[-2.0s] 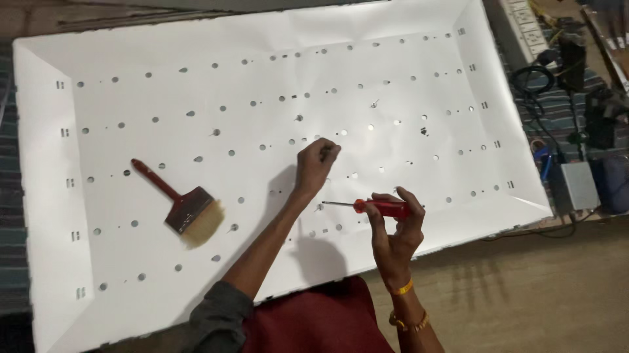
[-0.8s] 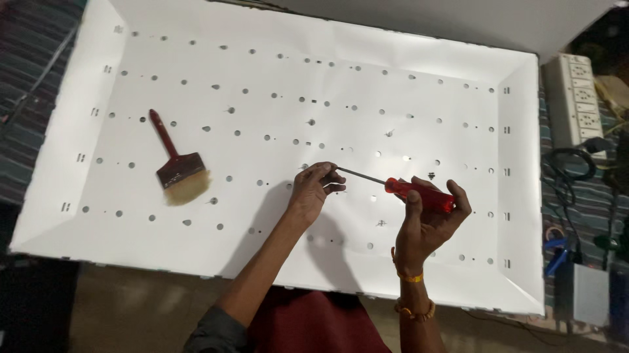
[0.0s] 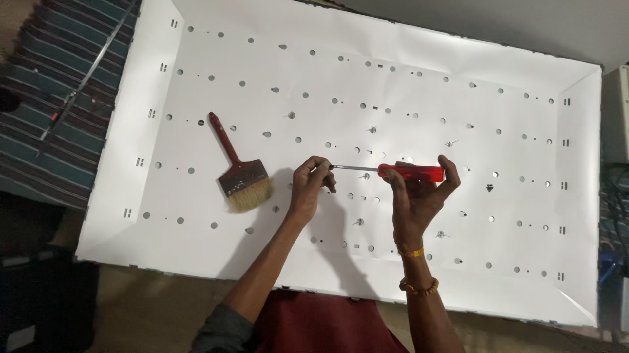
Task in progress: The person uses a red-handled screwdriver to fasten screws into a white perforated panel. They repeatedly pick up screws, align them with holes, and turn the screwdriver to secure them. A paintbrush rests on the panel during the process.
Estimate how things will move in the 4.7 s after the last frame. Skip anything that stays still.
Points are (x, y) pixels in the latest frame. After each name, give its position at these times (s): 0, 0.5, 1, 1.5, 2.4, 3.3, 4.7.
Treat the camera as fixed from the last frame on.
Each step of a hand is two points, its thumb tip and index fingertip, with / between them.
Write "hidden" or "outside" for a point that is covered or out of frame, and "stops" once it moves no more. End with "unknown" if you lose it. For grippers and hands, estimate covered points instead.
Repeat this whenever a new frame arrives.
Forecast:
red-handled screwdriver: (391, 172) (378, 140) (354, 125) (350, 125) (342, 134) (411, 175) (438, 245)
small dark screw: (331, 167) (340, 146) (332, 143) (324, 141) hidden hidden hidden
left hand: (327, 162)/(332, 169) (320, 159)/(327, 164) (319, 162)/(324, 168) (317, 166)/(323, 175) (349, 251)/(357, 267) (360, 178)/(356, 179) (419, 174)/(419, 171)
right hand: (392, 171)/(437, 155) (372, 142)/(402, 120) (349, 130)/(364, 107) (340, 117)/(358, 96) (338, 133)/(349, 107) (413, 169)/(451, 162) (440, 241)/(467, 240)

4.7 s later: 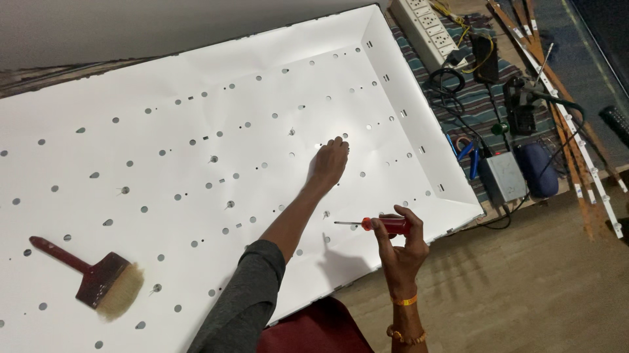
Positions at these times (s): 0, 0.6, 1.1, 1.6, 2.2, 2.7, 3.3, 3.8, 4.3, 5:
red-handled screwdriver: (375, 225) (354, 193) (355, 195) (377, 209) (430, 226) (413, 216) (302, 205) (273, 202) (235, 166) (210, 115)
small dark screw: hidden hidden hidden hidden hidden hidden (253, 203) (231, 204) (193, 183) (187, 145)
left hand: (343, 155)/(341, 153) (266, 190)/(270, 198) (285, 224)/(282, 219) (329, 256)/(331, 248) (350, 230)/(353, 228) (352, 228)/(348, 227) (243, 205)/(253, 203) (220, 208)/(230, 204) (210, 206)/(224, 204) (218, 217)/(232, 217)
right hand: (375, 220)/(396, 206) (373, 187)/(398, 175) (373, 186)/(397, 179) (397, 204)/(424, 197) (453, 223)/(479, 222) (439, 211)/(469, 207) (306, 201)/(338, 179) (278, 200)/(306, 177) (234, 165)/(255, 136) (207, 114)/(206, 81)

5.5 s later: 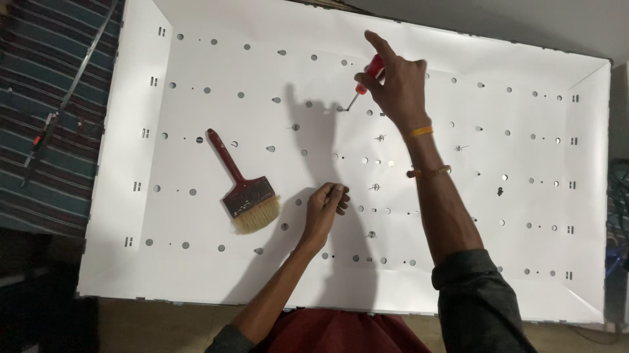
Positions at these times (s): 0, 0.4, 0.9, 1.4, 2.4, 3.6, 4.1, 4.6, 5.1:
red-handled screwdriver: (366, 82) (367, 82) (358, 84) (359, 80) (512, 294) (493, 225) (415, 208) (393, 203) (395, 147)
small dark screw: hidden hidden hidden hidden hidden (402, 184) (340, 183) (329, 177) (336, 143)
left hand: (340, 186)/(348, 194) (339, 187)/(347, 195) (337, 186)/(346, 194) (341, 186)/(349, 195) (454, 189)/(457, 186) (392, 190)/(390, 181) (332, 180)/(337, 176) (324, 177)/(327, 172) (317, 156)/(324, 153)
right hand: (356, 75)/(375, 46) (357, 77)/(370, 36) (349, 82)/(361, 48) (350, 71)/(372, 51) (534, 298)/(562, 300) (526, 234)/(557, 228) (441, 210)/(475, 199) (408, 209)/(447, 195) (397, 145)/(452, 132)

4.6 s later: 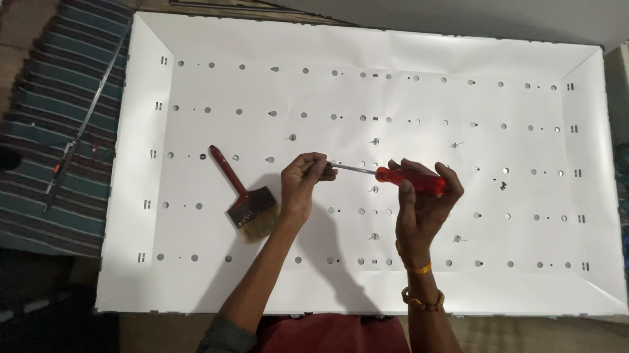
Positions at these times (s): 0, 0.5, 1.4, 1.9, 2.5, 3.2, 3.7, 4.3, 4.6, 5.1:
red-handled screwdriver: (389, 176) (388, 125) (363, 43) (350, 39) (357, 39) (356, 39) (351, 40) (346, 39) (351, 35) (346, 32)
small dark screw: (328, 163) (332, 127) (341, 72) (336, 73) (336, 70) (334, 72) (332, 73) (331, 73) (337, 69) (332, 67)
left hand: (323, 162)/(326, 158) (316, 144)/(323, 142) (326, 186)/(333, 191) (326, 188)/(333, 194) stops
right hand: (404, 181)/(439, 163) (390, 124)/(440, 106) (364, 36)/(374, 5) (342, 36)/outside (350, 33)/outside (349, 31)/outside (345, 30)/outside (337, 33)/outside (344, 27)/outside (341, 29)/outside

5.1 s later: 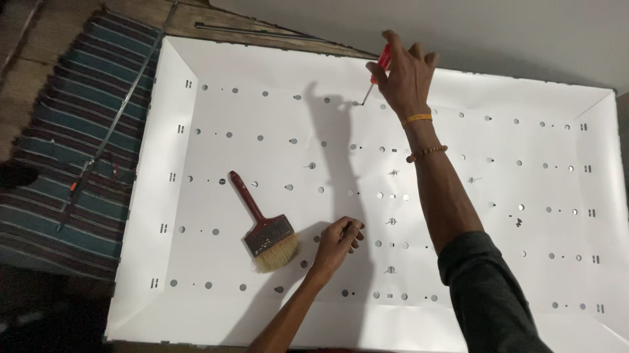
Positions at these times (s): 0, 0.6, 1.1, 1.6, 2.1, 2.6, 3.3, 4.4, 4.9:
red-handled screwdriver: (377, 73) (384, 77) (473, 178) (546, 274) (566, 292) (592, 314) (534, 267) (342, 285) (329, 294)
paintbrush with dark red handle: (264, 227) (262, 223) (265, 229) (352, 232) stops
small dark screw: hidden hidden hidden hidden hidden hidden (438, 243) (286, 260) (273, 276)
left hand: (358, 224)/(362, 231) (287, 224)/(268, 216) (280, 238)/(257, 229) (353, 234)/(342, 226) (433, 234)/(429, 229) (467, 204)/(463, 201) (430, 236)/(434, 250) (280, 260)/(287, 264) (269, 270)/(274, 282)
right hand: (373, 70)/(387, 42) (379, 61)/(396, 47) (495, 170)/(526, 167) (572, 271)/(606, 277) (593, 290)/(628, 294) (617, 313)/outside (553, 266)/(584, 256) (349, 296)/(390, 276) (333, 298)/(383, 281)

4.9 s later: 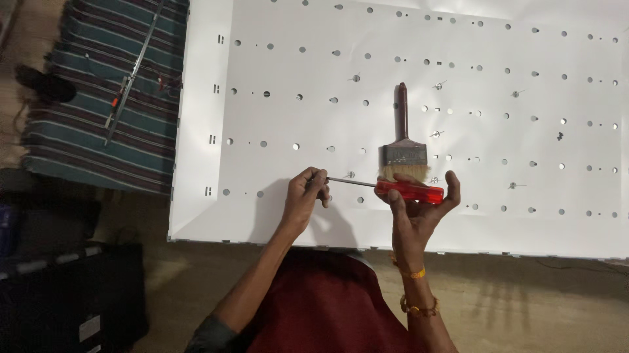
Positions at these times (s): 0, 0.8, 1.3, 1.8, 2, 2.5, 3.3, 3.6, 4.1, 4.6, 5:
red-handled screwdriver: (388, 187) (397, 208) (364, 197) (336, 204) (339, 198) (334, 195) (327, 204) (335, 199) (380, 198) (480, 194) (510, 212)
paintbrush with dark red handle: (404, 142) (404, 142) (404, 142) (404, 142) (404, 142) (404, 142) (404, 142) (404, 142) (404, 142) (418, 133) (498, 168)
small dark screw: (326, 178) (354, 201) (327, 199) (317, 201) (311, 203) (307, 204) hidden hidden hidden hidden hidden
left hand: (324, 171)/(327, 185) (327, 204)/(328, 189) (326, 206)/(328, 192) (320, 204)/(325, 191) (310, 196)/(319, 188) (302, 190)/(305, 184) (298, 185)/(299, 179) (329, 167)/(329, 162) (379, 144)/(373, 133) (419, 146)/(402, 140) (480, 174)/(468, 165)
right hand: (393, 190)/(445, 173) (392, 208)/(428, 194) (358, 202)/(383, 182) (335, 216)/(336, 194) (334, 205)/(341, 180) (327, 205)/(335, 170) (325, 208)/(327, 177) (328, 206)/(335, 182) (372, 196)/(402, 172) (479, 165)/(484, 155) (503, 183)/(505, 169)

